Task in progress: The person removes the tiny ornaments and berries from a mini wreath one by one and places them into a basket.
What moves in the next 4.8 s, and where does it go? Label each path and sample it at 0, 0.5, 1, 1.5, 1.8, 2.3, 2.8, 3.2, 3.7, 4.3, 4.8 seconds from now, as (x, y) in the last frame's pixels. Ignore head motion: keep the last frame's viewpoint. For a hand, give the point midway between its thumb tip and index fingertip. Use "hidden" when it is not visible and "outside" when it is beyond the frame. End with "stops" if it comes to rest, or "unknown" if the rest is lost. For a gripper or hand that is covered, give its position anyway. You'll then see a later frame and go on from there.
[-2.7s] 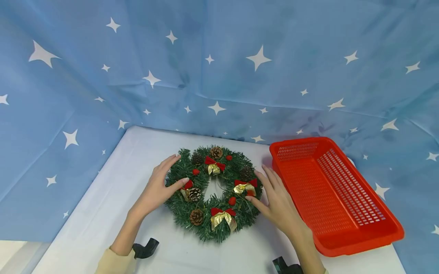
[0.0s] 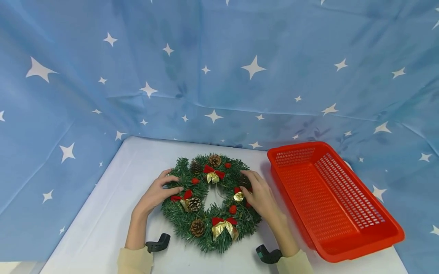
dark brown pine cone: (245, 181) (247, 181) (252, 183) (255, 184) (260, 180) (271, 178) (283, 175) (290, 170) (293, 167) (289, 167) (283, 165)
right hand: (244, 180) (246, 179) (249, 179) (253, 182) (259, 181) (272, 178) (284, 175) (291, 170) (293, 166) (289, 167) (283, 166)

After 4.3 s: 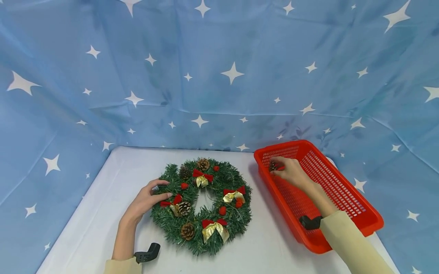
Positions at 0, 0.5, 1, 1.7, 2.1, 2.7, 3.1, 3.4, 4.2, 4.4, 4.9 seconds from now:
right hand: (275, 166) (270, 166) (270, 168) (271, 167) (274, 166) (263, 161) (251, 161) (241, 162) (217, 163) (213, 163) (204, 163)

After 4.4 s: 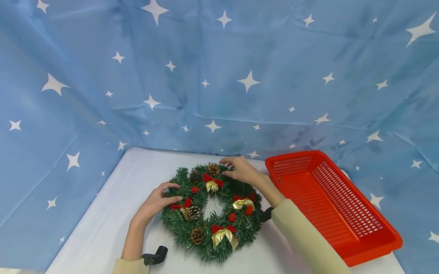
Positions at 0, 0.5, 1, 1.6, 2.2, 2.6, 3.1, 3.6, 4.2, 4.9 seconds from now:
golden brown pine cone: (214, 169) (214, 168) (214, 168) (216, 167) (222, 165) (230, 164) (242, 167) (260, 166) (279, 165) (290, 171)
right hand: (224, 169) (215, 168) (212, 170) (214, 169) (220, 167) (228, 166) (241, 169) (259, 168) (278, 166) (290, 172)

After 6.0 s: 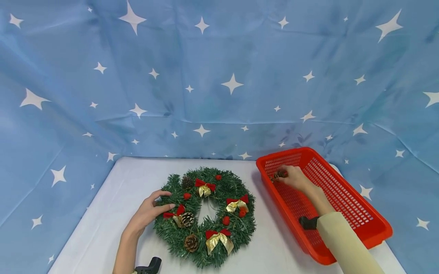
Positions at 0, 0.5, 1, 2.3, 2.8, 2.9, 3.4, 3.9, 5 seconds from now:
right hand: (280, 176) (278, 175) (278, 177) (286, 177) (279, 174) (276, 174) (267, 170) (251, 171) (218, 177)

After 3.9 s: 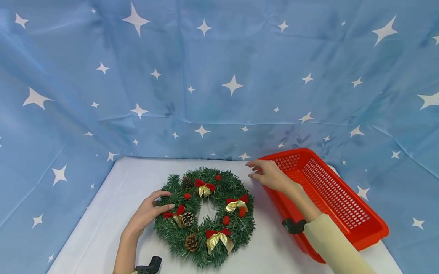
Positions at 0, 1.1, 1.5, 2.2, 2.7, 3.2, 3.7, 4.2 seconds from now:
right hand: (251, 171) (218, 177) (206, 179) (193, 181) (188, 181) (186, 183) (187, 182) (187, 179)

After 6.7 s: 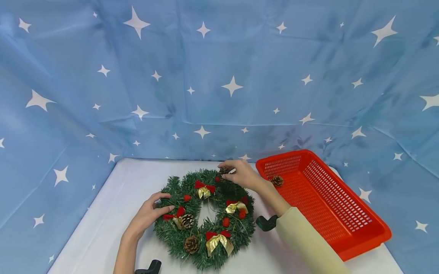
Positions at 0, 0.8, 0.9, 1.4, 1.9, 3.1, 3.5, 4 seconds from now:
dark brown pine cone: (226, 172) (252, 169) (254, 169) (267, 168) (279, 168) (289, 173) stops
right hand: (223, 173) (252, 167) (255, 166) (268, 167) (280, 168) (291, 173) (287, 173) (287, 173)

